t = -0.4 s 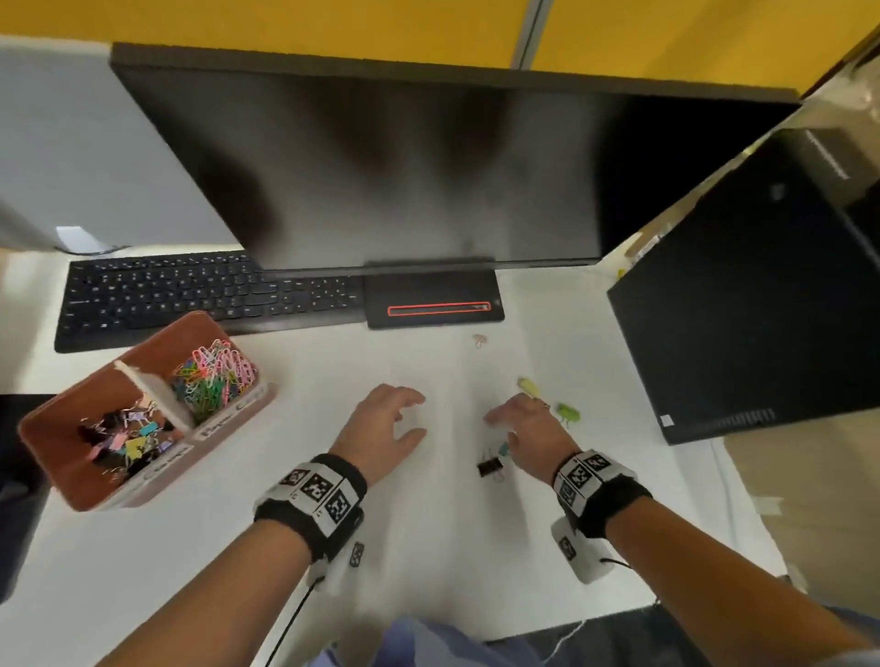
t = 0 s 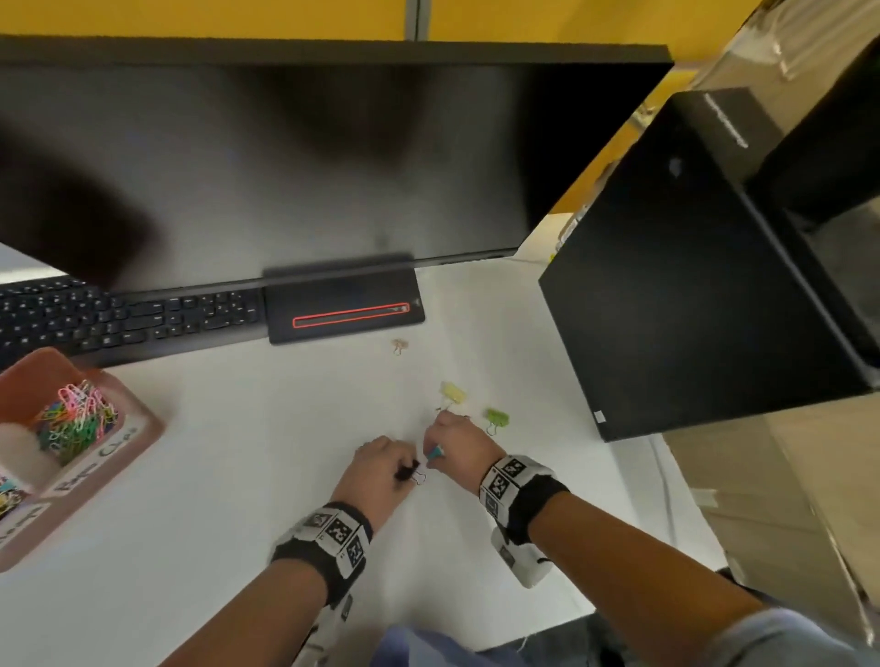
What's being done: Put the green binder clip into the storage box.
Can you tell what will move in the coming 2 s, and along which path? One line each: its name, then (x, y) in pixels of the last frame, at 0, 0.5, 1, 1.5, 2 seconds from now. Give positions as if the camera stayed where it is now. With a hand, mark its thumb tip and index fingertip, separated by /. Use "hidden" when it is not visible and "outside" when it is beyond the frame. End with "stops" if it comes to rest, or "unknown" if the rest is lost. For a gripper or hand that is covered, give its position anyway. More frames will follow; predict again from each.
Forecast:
green binder clip: (496, 417) (497, 418) (472, 400) (447, 411) (258, 440)
black binder clip: (406, 472) (393, 378) (397, 364) (345, 398) (127, 459)
left hand: (412, 482)/(412, 471) (388, 385)/(397, 337) (387, 366)/(403, 349) (357, 408)/(355, 394) (162, 473)/(147, 449)
right hand: (431, 462)/(427, 455) (504, 439)/(485, 398) (476, 407)/(451, 378) (443, 422)/(442, 405) (249, 460)/(241, 442)

